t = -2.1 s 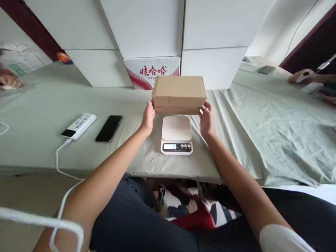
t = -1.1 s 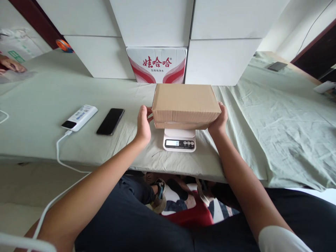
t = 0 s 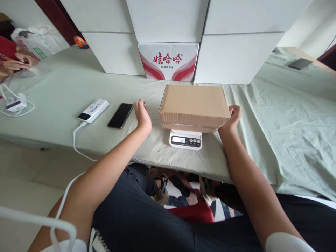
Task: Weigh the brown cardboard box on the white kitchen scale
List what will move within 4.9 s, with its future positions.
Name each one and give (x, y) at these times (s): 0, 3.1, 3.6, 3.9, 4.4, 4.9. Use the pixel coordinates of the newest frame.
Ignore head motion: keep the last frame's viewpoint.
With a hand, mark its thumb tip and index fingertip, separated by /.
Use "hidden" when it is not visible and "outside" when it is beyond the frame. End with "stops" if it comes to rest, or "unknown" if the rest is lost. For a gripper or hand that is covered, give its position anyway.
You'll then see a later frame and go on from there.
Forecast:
brown cardboard box: (194, 108) (197, 105) (192, 92) stops
left hand: (138, 95)/(142, 104) (158, 101)/(164, 103) (165, 92)/(172, 89) (165, 94)/(172, 92) (161, 94)/(165, 92) (162, 93)/(167, 93)
right hand: (239, 100)/(233, 116) (227, 100)/(225, 110) (225, 97)/(208, 93) (221, 98)/(207, 94) (226, 100)/(219, 93) (223, 100)/(212, 94)

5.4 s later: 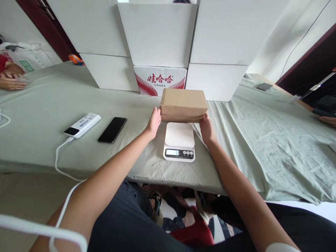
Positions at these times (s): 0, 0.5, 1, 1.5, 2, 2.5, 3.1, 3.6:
brown cardboard box: (183, 105) (187, 104) (185, 116) (184, 120) stops
left hand: (154, 106)/(164, 105) (149, 111)/(161, 110) (147, 118)/(160, 118) (145, 121)/(159, 121) (142, 123)/(151, 118) (138, 122)/(148, 117) (142, 123)/(154, 119) (143, 123)/(154, 119)
right hand: (206, 115)/(200, 108) (217, 113)/(214, 118) (211, 115)/(215, 127) (210, 117)/(216, 129) (215, 117)/(219, 130) (216, 115)/(218, 124) (215, 117)/(219, 124) (213, 116)/(217, 126)

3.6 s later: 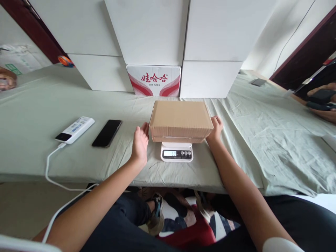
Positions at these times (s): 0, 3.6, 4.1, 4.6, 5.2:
left hand: (137, 125)/(149, 120) (150, 115)/(147, 127) (135, 112)/(135, 119) (144, 118)/(142, 123) (148, 113)/(147, 124)
right hand: (209, 115)/(214, 125) (210, 116)/(211, 127) (217, 115)/(219, 121) (213, 115)/(217, 124) (212, 116)/(216, 127)

